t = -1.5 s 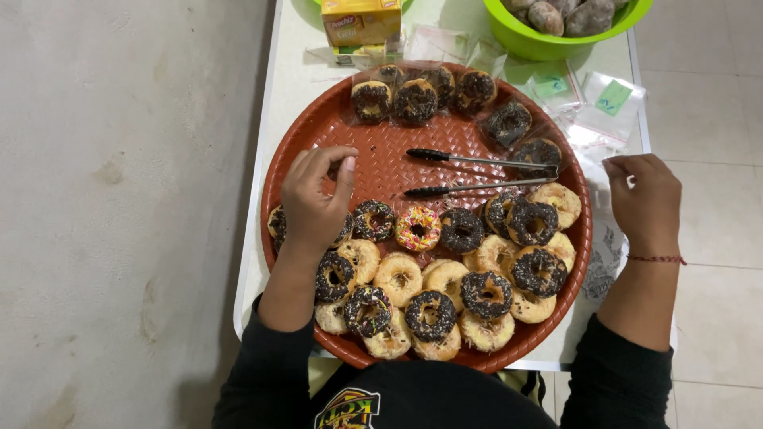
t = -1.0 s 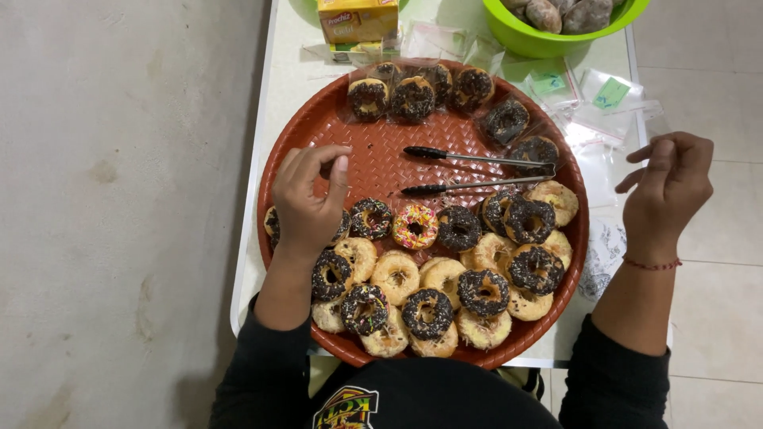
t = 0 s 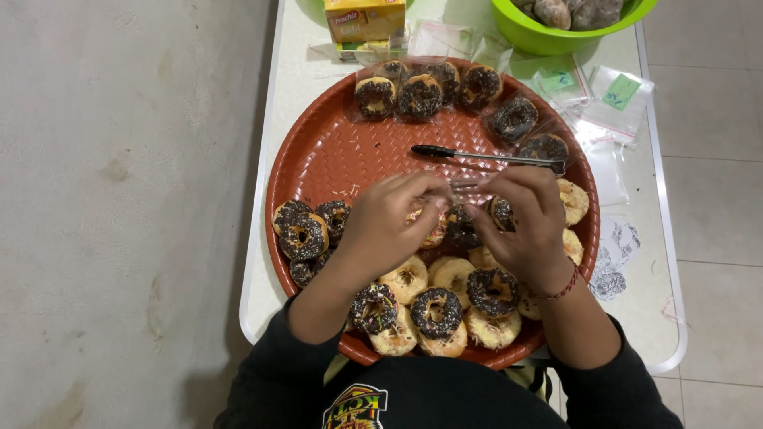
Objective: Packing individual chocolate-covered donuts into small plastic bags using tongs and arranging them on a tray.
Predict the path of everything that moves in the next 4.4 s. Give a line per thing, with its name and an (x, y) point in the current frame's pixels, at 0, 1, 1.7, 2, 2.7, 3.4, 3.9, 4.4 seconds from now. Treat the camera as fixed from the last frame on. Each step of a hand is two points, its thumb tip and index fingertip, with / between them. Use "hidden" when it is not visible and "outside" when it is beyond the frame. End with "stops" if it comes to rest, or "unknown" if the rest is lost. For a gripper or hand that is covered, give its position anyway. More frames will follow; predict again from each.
small clear plastic bag: (463, 191) (448, 201) (442, 198) (449, 195) (455, 185) (438, 166) (440, 169) (466, 185)
left hand: (438, 207)/(447, 195) (440, 215)/(435, 210) (437, 217)/(433, 206) (442, 220)/(440, 207) (437, 220)/(443, 197) (445, 215)/(467, 177) (464, 222)/(484, 199) (474, 232)/(485, 186)
right hand: (468, 204)/(479, 183) (458, 209)/(463, 201) (451, 214)/(454, 197) (450, 213)/(451, 203) (443, 223)/(441, 202) (438, 223)/(440, 194) (443, 233)/(436, 200) (440, 228)/(432, 181)

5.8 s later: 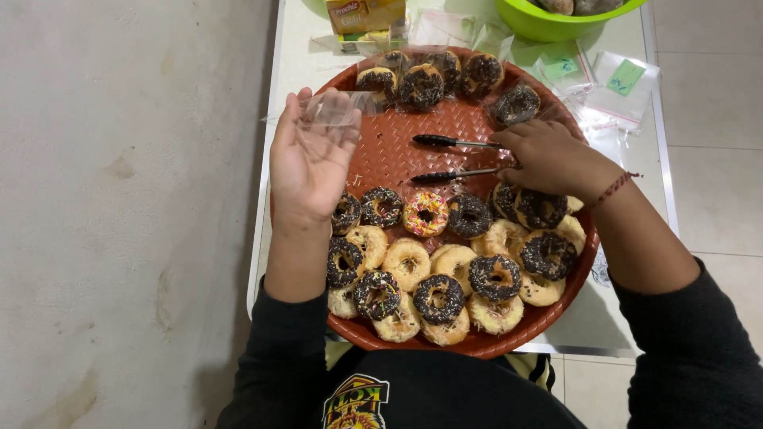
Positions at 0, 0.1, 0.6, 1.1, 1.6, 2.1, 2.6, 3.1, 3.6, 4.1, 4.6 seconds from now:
black-tipped metal tongs: (483, 158) (483, 159) (486, 146) (616, 185) (625, 242) (608, 244) (611, 242) (601, 204) (516, 159) (530, 144) (533, 171)
small clear plastic bag: (327, 111) (328, 112) (318, 115) (338, 130) (340, 136) (342, 137) (343, 137) (345, 137) (338, 135) stops
chocolate-covered donut: (541, 207) (541, 207) (541, 207) (541, 207) (541, 207) (540, 207) (541, 208) (533, 177) (460, 153) stops
left hand: (292, 101)/(309, 95) (295, 101)/(311, 95) (275, 104)/(297, 95) (302, 113)/(320, 110) (304, 119)/(321, 115) (308, 121)/(325, 117) (310, 120)/(324, 117) (312, 119)/(326, 116) (310, 120)/(323, 117) stops
right hand: (499, 179)/(496, 141) (499, 178)/(495, 141) (495, 169)/(491, 134) (630, 214)/(639, 171) (637, 273)/(655, 232) (612, 270)/(648, 236) (614, 269)/(649, 235) (606, 226)/(638, 200) (523, 180)/(538, 145) (544, 174)/(553, 130) (550, 194)/(564, 156)

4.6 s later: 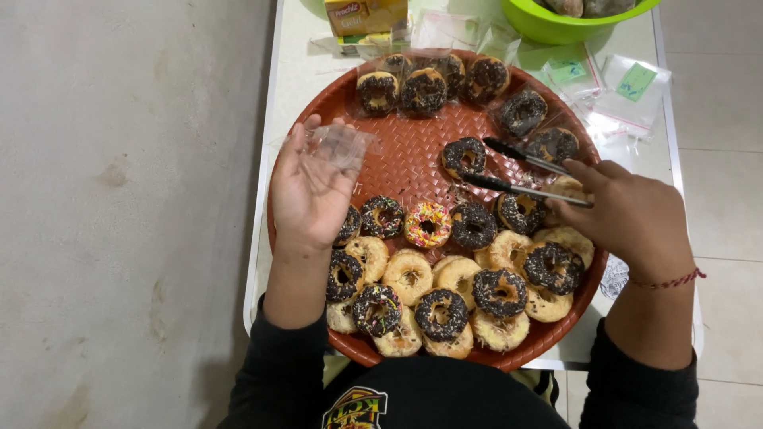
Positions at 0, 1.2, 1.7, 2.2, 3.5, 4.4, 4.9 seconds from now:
black-tipped metal tongs: (534, 178) (495, 193) (489, 191) (490, 189) (490, 179) stops
small clear plastic bag: (334, 148) (355, 147) (357, 155) (363, 157) (385, 143) (375, 147) (375, 140)
chocolate-covered donut: (464, 158) (417, 174) (409, 171) (413, 165) (409, 153) (399, 156) (396, 153)
left hand: (300, 128)/(314, 122) (325, 133)/(319, 107) (344, 142)/(331, 109) (352, 145)/(335, 111) (379, 155)/(318, 95) (389, 163)/(313, 95) (398, 167)/(315, 97)
right hand: (551, 203)/(567, 163) (522, 219)/(520, 177) (511, 219)/(513, 176) (512, 216)/(513, 176) (508, 206)/(520, 168) (505, 207)/(515, 170) (502, 208)/(515, 172)

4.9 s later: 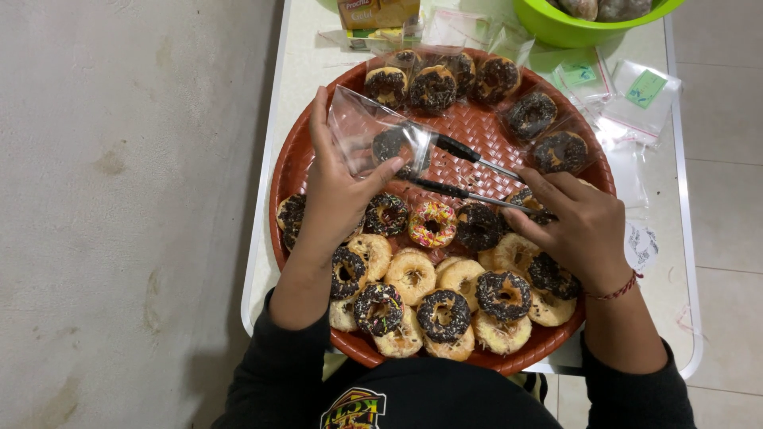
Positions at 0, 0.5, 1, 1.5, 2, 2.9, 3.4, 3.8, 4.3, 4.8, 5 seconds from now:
black-tipped metal tongs: (491, 184) (492, 182) (506, 180) (495, 186) (490, 190) (488, 188) (491, 191) (486, 192) (520, 174) stops
small clear plastic bag: (380, 136) (388, 143) (399, 146) (405, 160) (409, 165) (405, 164) (406, 164) (408, 171) (390, 147) (379, 132) (368, 116)
chocolate-covered donut: (399, 150) (403, 150) (414, 154) (406, 163) (400, 168) (392, 168) (391, 168) (390, 172) (370, 149) (361, 141) (352, 125)
left hand: (403, 164)/(321, 89) (413, 173)/(337, 89) (382, 147)/(330, 95) (397, 165)/(338, 97) (407, 171)/(352, 101) (403, 168)/(361, 104) (406, 170)/(369, 107) (411, 178)/(383, 115) (383, 158)/(360, 127) (364, 148)/(335, 97) (357, 128)/(351, 97)
right hand: (504, 210)/(518, 174) (507, 206)/(520, 172) (522, 203)/(535, 170) (515, 209)/(528, 178) (507, 213)/(518, 176) (509, 211)/(521, 176) (514, 210)/(521, 179) (510, 211)/(518, 182) (537, 204)/(552, 164) (532, 199)/(547, 165) (531, 198)/(546, 166)

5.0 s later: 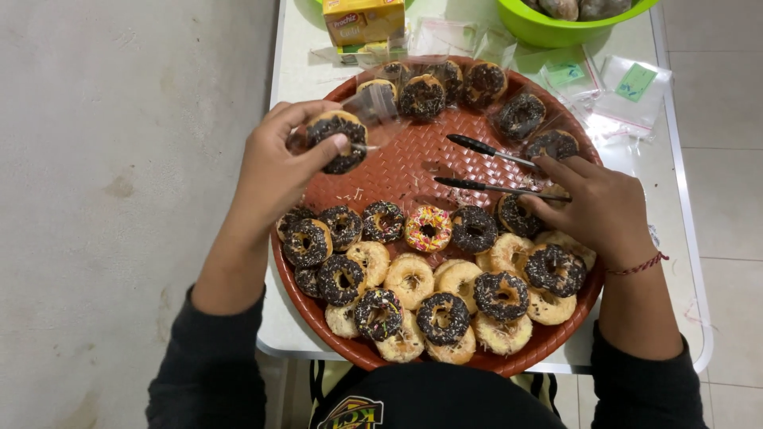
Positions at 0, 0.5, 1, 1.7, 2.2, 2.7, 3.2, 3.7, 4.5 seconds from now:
black-tipped metal tongs: (507, 175) (508, 173) (510, 169) (512, 165) (510, 154) (477, 157) (474, 171) (461, 176) (461, 176)
small clear plastic bag: (351, 131) (339, 113) (346, 110) (340, 116) stops
chocolate-covered donut: (336, 141) (330, 116) (342, 116) stops
left hand: (343, 142)/(337, 113) (339, 118)/(334, 102) (339, 125)/(324, 111) (337, 125)/(311, 95) (281, 104)/(276, 98) (256, 136)/(260, 138) (285, 144)/(289, 142) (305, 163)/(315, 147) (301, 158)/(308, 145)
right hand: (524, 199)/(538, 166) (525, 197)/(537, 164) (526, 198)/(540, 163) (528, 197)/(550, 159) (531, 182)/(549, 148) (494, 176)/(496, 145) (488, 186)/(491, 155) (652, 149)/(645, 138) (619, 160)/(637, 156)

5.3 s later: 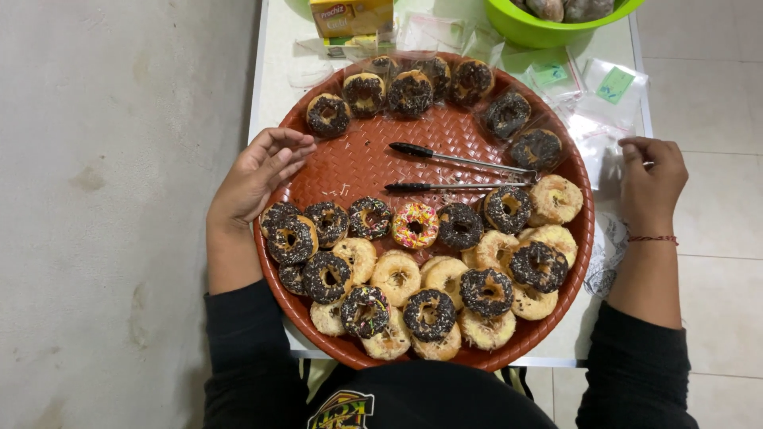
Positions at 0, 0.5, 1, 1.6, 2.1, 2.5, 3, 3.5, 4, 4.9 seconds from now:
small clear plastic bag: (606, 141) (631, 124) (623, 125) (621, 137) (550, 147) (428, 213) (428, 203) (410, 211) (411, 210) (414, 166)
left hand: (290, 154)/(299, 140) (294, 154)/(301, 140) (294, 155)/(301, 139) (289, 156)/(297, 141) (356, 210)/(354, 160) (417, 210)/(425, 198) (421, 216)/(415, 176) (409, 216)/(411, 162) (412, 215)/(414, 162) (422, 198)/(425, 158)
right hand: (630, 151)/(623, 143) (659, 143)/(650, 144) (654, 142)/(648, 143) (657, 143)/(661, 141) (577, 146)/(591, 142) (442, 210)/(440, 203) (447, 193)/(454, 203) (456, 248)/(422, 226) (430, 240)/(425, 227) (405, 206)/(404, 190)

